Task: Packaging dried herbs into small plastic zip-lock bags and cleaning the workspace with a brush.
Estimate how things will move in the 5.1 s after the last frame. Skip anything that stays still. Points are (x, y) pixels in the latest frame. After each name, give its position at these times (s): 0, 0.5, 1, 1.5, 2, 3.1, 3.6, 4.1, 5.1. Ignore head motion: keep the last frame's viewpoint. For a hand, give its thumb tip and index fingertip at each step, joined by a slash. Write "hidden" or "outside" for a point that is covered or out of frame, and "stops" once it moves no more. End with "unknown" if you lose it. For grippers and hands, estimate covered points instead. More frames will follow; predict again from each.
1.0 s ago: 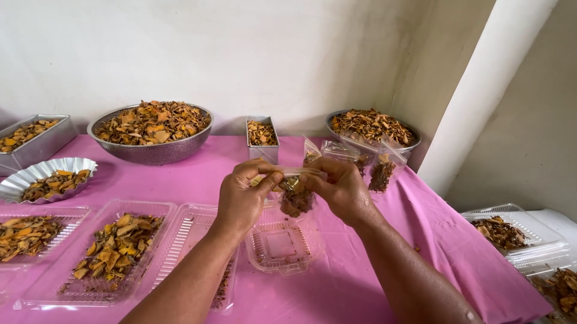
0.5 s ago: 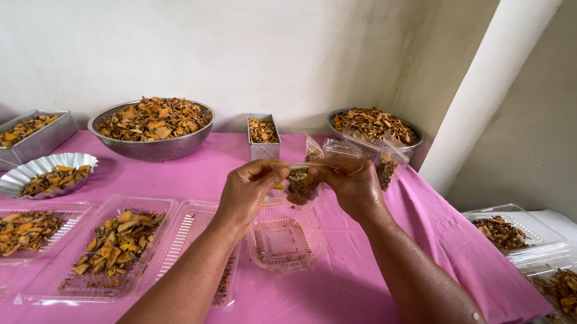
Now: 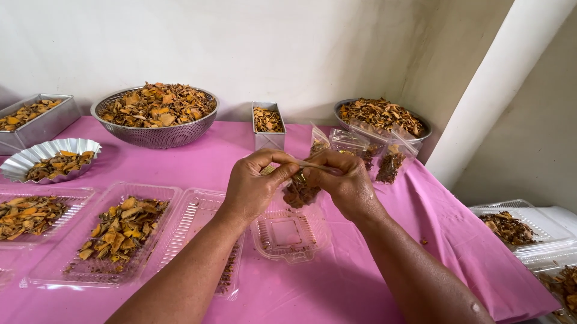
small zip-lock bag of dried herbs: (299, 186) (314, 186) (299, 168) (308, 168) (302, 165) (298, 156) (308, 155) (305, 151) (295, 165)
left hand: (298, 167)/(297, 164) (296, 168)/(298, 162) (281, 155)/(282, 147) (282, 159)/(283, 151) (287, 166)/(293, 161) (280, 153)/(283, 154) (297, 165)/(292, 155) (312, 180)/(295, 162) (282, 157)/(271, 136)
right hand: (299, 172)/(302, 175) (314, 171)/(318, 177) (320, 153)/(318, 156) (326, 147)/(324, 149) (322, 140)/(314, 144) (314, 161)/(308, 157) (329, 153)/(319, 152) (300, 160)/(301, 153) (314, 157)/(317, 150)

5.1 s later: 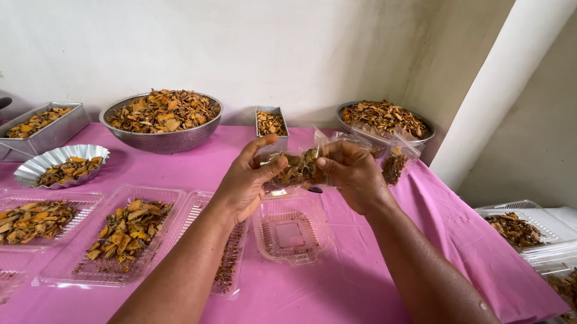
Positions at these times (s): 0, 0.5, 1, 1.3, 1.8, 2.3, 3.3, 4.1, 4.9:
small zip-lock bag of dried herbs: (298, 167) (301, 169) (309, 166) (315, 167) (383, 121) (385, 163) (371, 172) (377, 172) (377, 172)
left hand: (284, 160)/(273, 139) (277, 151)/(283, 156) (280, 174)/(281, 160) (296, 182)/(289, 158) (291, 172)/(273, 124) (281, 175)/(281, 137) (264, 161)/(271, 135) (247, 152)/(259, 139) (239, 162)/(248, 159)
right hand: (316, 159)/(319, 153) (325, 149)/(325, 152) (330, 146)/(330, 148) (331, 150)/(334, 154) (413, 111)/(413, 105) (391, 145)/(385, 144) (371, 160)/(377, 149) (278, 249)/(276, 250) (308, 201)/(304, 188)

